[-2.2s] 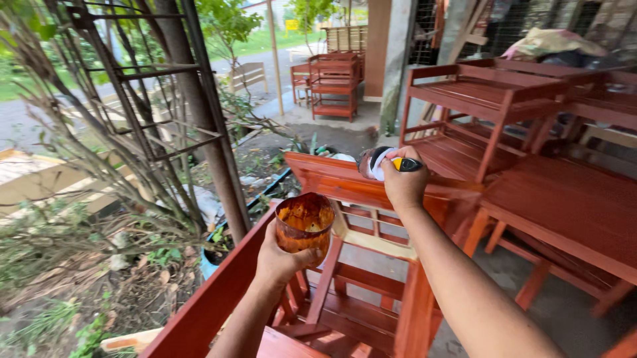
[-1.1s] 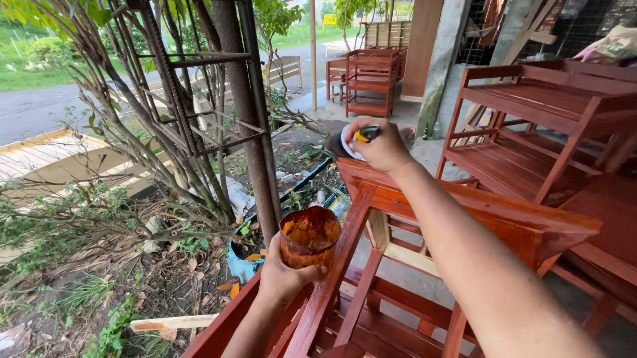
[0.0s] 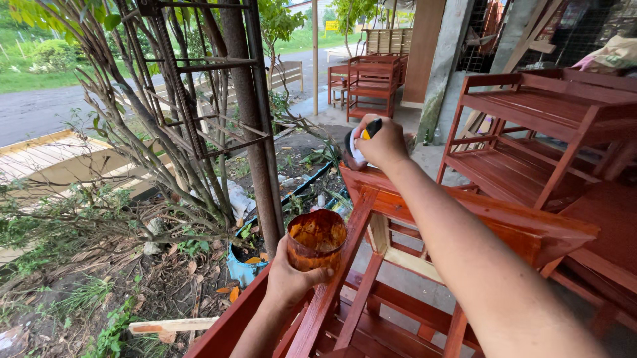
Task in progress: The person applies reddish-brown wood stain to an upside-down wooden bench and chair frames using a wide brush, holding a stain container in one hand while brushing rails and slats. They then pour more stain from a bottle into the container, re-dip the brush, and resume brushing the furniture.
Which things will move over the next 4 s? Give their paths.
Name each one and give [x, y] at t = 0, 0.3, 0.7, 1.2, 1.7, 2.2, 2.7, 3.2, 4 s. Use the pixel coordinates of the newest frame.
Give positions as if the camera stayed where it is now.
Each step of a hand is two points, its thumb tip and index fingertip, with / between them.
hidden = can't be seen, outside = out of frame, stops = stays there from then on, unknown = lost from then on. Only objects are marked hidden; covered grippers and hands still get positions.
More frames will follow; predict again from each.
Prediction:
stained plastic cup of wood stain: [316, 242] [318, 241] [317, 240] [352, 240] [403, 243] [424, 245] [420, 241] [417, 247] [381, 244]
wide paintbrush with black and yellow handle: [358, 144] [386, 142] [373, 151] [435, 167] [521, 192] [587, 208] [561, 238] [502, 251] [475, 218]
left hand: [331, 270]/[306, 230] [334, 270]/[307, 229] [334, 270]/[307, 228] [367, 271]/[340, 226] [417, 279]/[382, 229] [437, 280]/[401, 231] [435, 276]/[396, 227] [435, 282]/[394, 234] [395, 277]/[355, 231]
right hand: [355, 140]/[358, 134] [386, 123]/[389, 124] [371, 143]/[380, 138] [433, 162]/[443, 155] [520, 186]/[536, 179] [585, 201]/[606, 196] [563, 246]/[564, 238] [503, 256]/[499, 254] [472, 217]/[481, 212]

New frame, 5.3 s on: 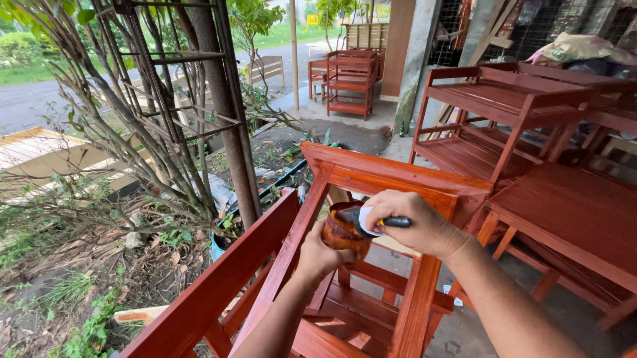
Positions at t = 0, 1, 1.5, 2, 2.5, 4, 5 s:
stained plastic cup of wood stain: [344, 230] [299, 222] [287, 225] [315, 221] [352, 225] [338, 236] [362, 272]
wide paintbrush with black and yellow handle: [370, 221] [346, 147] [350, 150] [403, 166] [482, 190] [445, 229] outside
left hand: [358, 254]/[336, 219] [310, 245]/[291, 216] [299, 247]/[279, 217] [326, 247]/[304, 213] [362, 253]/[340, 213] [350, 264]/[329, 230] [378, 311]/[341, 263]
right hand: [372, 232]/[372, 227] [350, 139]/[358, 139] [352, 143]/[359, 142] [410, 161]/[418, 160] [494, 183]/[503, 180] [449, 237]/[444, 235] outside

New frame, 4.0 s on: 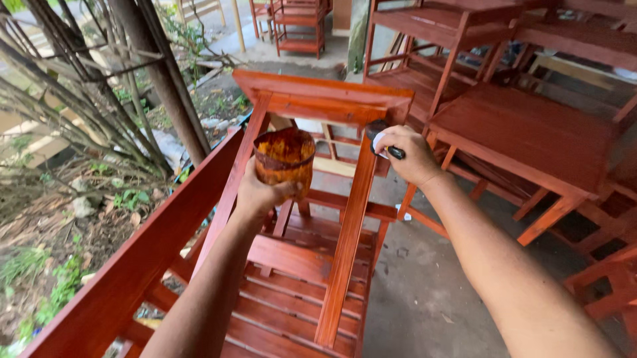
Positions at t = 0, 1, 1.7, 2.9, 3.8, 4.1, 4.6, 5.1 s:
stained plastic cup of wood stain: [285, 160] [308, 187] [296, 231] [384, 261] [389, 202] [372, 196] [361, 204] [360, 226]
wide paintbrush with black and yellow handle: [381, 142] [345, 306] outside [435, 283] [436, 144] [400, 129] [391, 164] [397, 194]
left hand: [298, 184]/[276, 156] [324, 216]/[290, 184] [316, 260]/[277, 229] [400, 288]/[365, 243] [402, 224]/[372, 191] [392, 217]/[356, 190] [388, 214]/[348, 205] [380, 232]/[351, 227]
right hand: [385, 150]/[380, 148] [350, 328]/[343, 329] outside [442, 292]/[438, 291] [455, 144]/[452, 137] [419, 131]/[418, 125] [405, 168]/[403, 159] [407, 194]/[407, 189]

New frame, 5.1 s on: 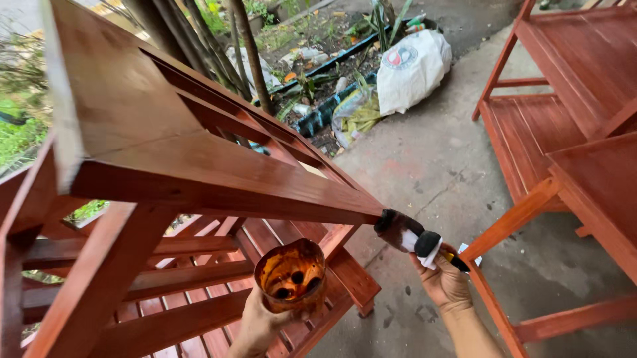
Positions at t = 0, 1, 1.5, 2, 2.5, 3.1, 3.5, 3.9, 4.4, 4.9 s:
stained plastic cup of wood stain: [291, 278] [295, 304] [257, 327] [222, 319] [165, 356] outside outside outside outside outside
wide paintbrush with black and yellow handle: [421, 243] [430, 233] [407, 207] [344, 161] [285, 236] [235, 277] outside outside outside outside
left hand: [305, 306]/[288, 269] [316, 340]/[287, 286] outside/[247, 298] outside/[200, 298] outside/[152, 330] outside outside outside outside outside
right hand: [436, 250]/[442, 242] [431, 230]/[442, 227] [411, 202]/[424, 201] [343, 148]/[366, 147] [283, 246]/[285, 244] [229, 297]/[221, 298] outside outside outside outside

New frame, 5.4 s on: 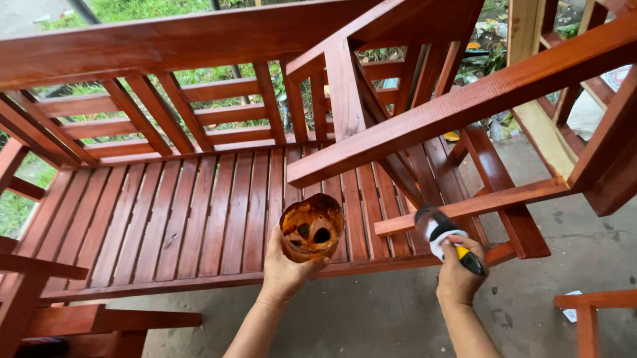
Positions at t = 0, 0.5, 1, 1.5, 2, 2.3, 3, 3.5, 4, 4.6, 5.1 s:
stained plastic cup of wood stain: [312, 230] [328, 247] [349, 245] [382, 236] [405, 224] [405, 224] [393, 225] [395, 229] [374, 245] [358, 248] [352, 245]
wide paintbrush with black and yellow handle: [445, 237] [386, 236] [408, 233] [479, 221] [530, 201] [522, 202] [538, 202] [549, 204] [452, 226] [432, 240] [431, 227]
left hand: [329, 256]/[299, 218] [346, 273]/[315, 236] [365, 272]/[335, 232] [397, 261]/[365, 219] [420, 252]/[389, 207] [419, 252]/[387, 207] [407, 252]/[376, 208] [410, 255]/[378, 212] [386, 272]/[359, 228] [371, 275]/[343, 233] [364, 272]/[337, 229]
right hand: [445, 238]/[451, 238] [384, 237]/[389, 232] [410, 232]/[415, 228] [483, 220]/[488, 217] [530, 209]/[528, 203] [513, 223]/[505, 211] [528, 220]/[524, 213] [550, 205]/[553, 203] [451, 230]/[455, 228] [432, 243]/[437, 243] [432, 224]/[439, 227]

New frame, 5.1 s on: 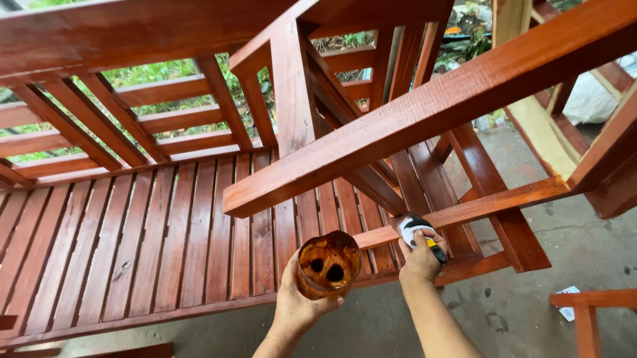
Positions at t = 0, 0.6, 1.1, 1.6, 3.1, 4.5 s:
stained plastic cup of wood stain: [327, 266] [306, 259] [303, 259] [297, 256] [319, 253] [322, 248]
wide paintbrush with black and yellow handle: [417, 234] [387, 210] [389, 227] [390, 218] [423, 199] [366, 112]
left hand: [342, 298]/[311, 247] [321, 289]/[291, 239] [320, 288]/[289, 238] [314, 285]/[288, 240] [335, 282]/[306, 239] [341, 270]/[303, 232]
right hand: [418, 230]/[426, 233] [391, 212]/[400, 212] [398, 240]/[411, 235] [398, 233]/[410, 228] [422, 205]/[422, 197] [403, 126]/[389, 114]

